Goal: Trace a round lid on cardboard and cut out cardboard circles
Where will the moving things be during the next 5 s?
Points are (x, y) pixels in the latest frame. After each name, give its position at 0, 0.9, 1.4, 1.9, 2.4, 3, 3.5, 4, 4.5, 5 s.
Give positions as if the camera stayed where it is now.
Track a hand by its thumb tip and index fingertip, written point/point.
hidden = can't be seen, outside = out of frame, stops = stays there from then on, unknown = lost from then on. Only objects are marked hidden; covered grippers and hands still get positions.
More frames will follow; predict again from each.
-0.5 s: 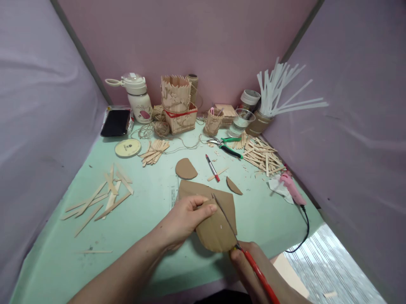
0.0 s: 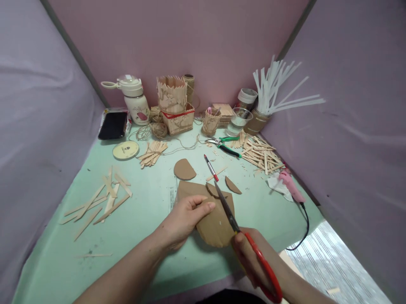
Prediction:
scissors with red and yellow handles: (239, 232) (255, 189) stops
cardboard circle with a flat edge: (214, 225) (196, 188) (184, 177) (163, 164) (161, 165) (187, 168) stops
cardboard circle with a flat edge: (185, 170) (185, 170) (185, 170) (185, 170) (186, 158) (190, 163) stops
left hand: (216, 201)/(216, 208) (191, 177)/(194, 176) (182, 172)/(180, 169) (162, 163)/(159, 159) (155, 163)/(158, 160) (185, 169)/(181, 164) (186, 171)/(186, 164) (184, 162)/(187, 164) (183, 163)/(186, 163) (186, 171)/(189, 164)
right hand: (233, 229)/(239, 255) (255, 196)/(264, 203) (256, 196)/(261, 199) (210, 180)/(211, 177) (187, 171)/(189, 155) (196, 165)/(191, 156) (191, 173)/(191, 151) (191, 165)/(188, 151) (195, 164)/(188, 158) (195, 165)/(188, 160)

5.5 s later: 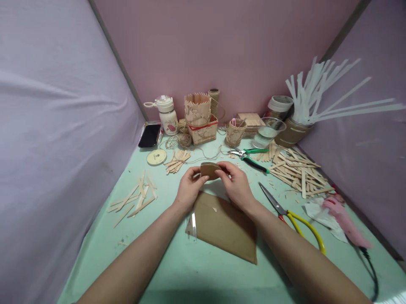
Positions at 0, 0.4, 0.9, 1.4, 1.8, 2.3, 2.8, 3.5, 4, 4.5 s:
cardboard circle with a flat edge: (211, 171) (208, 179) stops
cardboard circle with a flat edge: (210, 166) (209, 174) (209, 175) (211, 176) (211, 177) (210, 175) (209, 175) (210, 176) stops
left hand: (206, 177)/(203, 169) (203, 182)/(208, 170) (204, 182)/(208, 178) (204, 184)/(207, 172) (204, 183)/(207, 178) (206, 181)/(206, 175) (203, 181)/(206, 178) (202, 180)/(204, 179) (201, 180)/(202, 182) (201, 180)/(201, 181)
right hand: (216, 171)/(212, 169) (210, 182)/(206, 164) (213, 193)/(213, 163) unknown

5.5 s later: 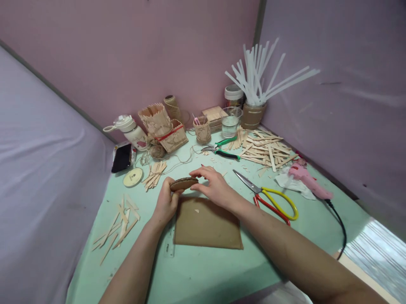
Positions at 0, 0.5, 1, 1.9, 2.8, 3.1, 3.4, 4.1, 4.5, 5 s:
scissors with red and yellow handles: (259, 191) (259, 191) (259, 191) (257, 191) (265, 191) (258, 192) (207, 187) (203, 201) (208, 204) (211, 206)
cardboard circle with a flat edge: (184, 184) (187, 179) (178, 186) (174, 190) (178, 194) (178, 195) (166, 198) (173, 201) (175, 204) (176, 206)
cardboard circle with a flat edge: (184, 181) (187, 175) (177, 184) (175, 188) (179, 192) (179, 193) (167, 195) (173, 198) (175, 201) (176, 204)
left hand: (179, 188)/(177, 187) (182, 185)/(176, 176) (178, 184)/(180, 179) (175, 184)/(177, 181) (178, 188)/(180, 185) (178, 189)/(181, 186) (168, 195)/(171, 189) (175, 201)/(177, 195) (177, 204)/(181, 198) (178, 206)/(185, 200)
right hand: (191, 185)/(189, 177) (192, 182)/(192, 179) (182, 191)/(183, 186) (240, 185)/(244, 184) (267, 201)/(275, 202) (248, 211)/(254, 199) (207, 219)/(208, 190) (202, 230)/(208, 208) (208, 220)/(212, 214) (212, 214)/(216, 214)

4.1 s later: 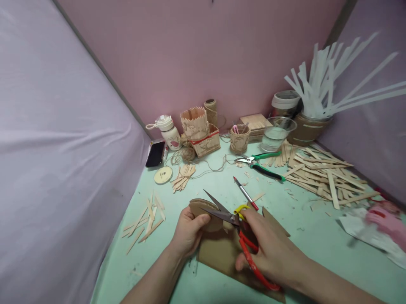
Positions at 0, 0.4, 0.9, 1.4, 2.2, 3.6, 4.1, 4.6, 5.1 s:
scissors with red and yellow handles: (237, 220) (241, 227) (246, 230) (251, 234) (263, 246) (305, 212) (294, 208) (294, 213) (294, 213)
cardboard circle with a flat edge: (207, 215) (209, 219) (210, 222) (219, 234) (228, 252) (219, 228) (206, 212) (210, 190) (214, 192)
cardboard circle with a flat edge: (207, 212) (209, 216) (210, 220) (219, 232) (228, 249) (219, 226) (206, 210) (209, 186) (214, 189)
left hand: (210, 216)/(211, 208) (213, 221)/(215, 213) (214, 224)/(219, 216) (225, 241)/(229, 229) (239, 263)/(246, 247) (224, 227)/(227, 221) (207, 209)/(208, 202) (212, 194)/(205, 182) (213, 196)/(214, 187)
right hand: (235, 259)/(245, 233) (242, 247)/(248, 241) (247, 242)/(253, 243) (252, 258)/(259, 250) (273, 267)/(275, 263) (303, 221)/(322, 232) (297, 220)/(314, 230) (219, 192)/(217, 189) (221, 197)/(218, 170)

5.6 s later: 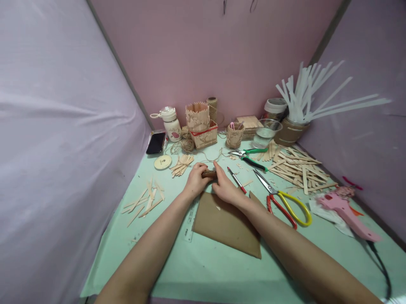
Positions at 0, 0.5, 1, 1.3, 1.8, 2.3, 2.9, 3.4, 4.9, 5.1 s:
cardboard circle with a flat edge: (209, 175) (209, 173) (209, 172) (206, 170) (210, 172) (206, 172) (205, 171) (201, 170) (196, 174) (196, 175)
cardboard circle with a flat edge: (209, 172) (209, 171) (209, 170) (207, 168) (210, 170) (206, 169) (206, 170) (202, 169) (196, 173) (196, 173)
left hand: (210, 177)/(210, 174) (211, 177)/(211, 172) (212, 177)/(208, 174) (213, 172)/(211, 167) (209, 177)/(207, 174) (208, 175)/(211, 172) (210, 170)/(207, 167) (206, 167)/(202, 164) (201, 169)/(197, 166) (200, 170)/(197, 167)
right hand: (214, 184)/(212, 159) (214, 183)/(210, 160) (215, 182)/(210, 159) (229, 168)/(222, 155) (214, 177)/(210, 158) (212, 185)/(207, 161) (249, 177)/(245, 170) (243, 199)/(252, 195) (234, 195)/(233, 201) (283, 252)/(279, 260)

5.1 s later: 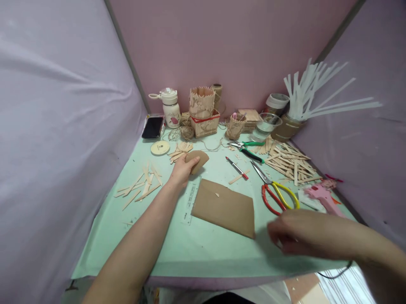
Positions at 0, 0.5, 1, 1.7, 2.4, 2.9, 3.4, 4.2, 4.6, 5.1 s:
cardboard circle with a flat edge: (197, 161) (203, 164) (221, 174) (238, 157) (224, 182) (223, 178) (227, 186) (234, 192) (235, 193) (236, 189)
cardboard circle with a flat edge: (197, 160) (204, 162) (221, 173) (236, 157) (216, 185) (220, 179) (220, 184) (208, 189) (208, 188) (217, 187)
left hand: (202, 156)/(198, 154) (204, 157)/(205, 157) (219, 174)/(216, 163) (213, 218)/(218, 176) (217, 187)/(219, 163) (227, 194)/(224, 168) (224, 202)/(222, 170) (211, 202)/(214, 178) (211, 201)/(215, 177) (220, 205)/(223, 174)
right hand: (278, 232)/(273, 239) (233, 226)/(219, 192) (229, 169)/(231, 174) (247, 157)/(247, 161) (231, 173)/(227, 178) (227, 181)/(223, 169) (226, 201)/(224, 173) (237, 206)/(231, 179) (238, 206)/(230, 179) (236, 204)/(234, 173)

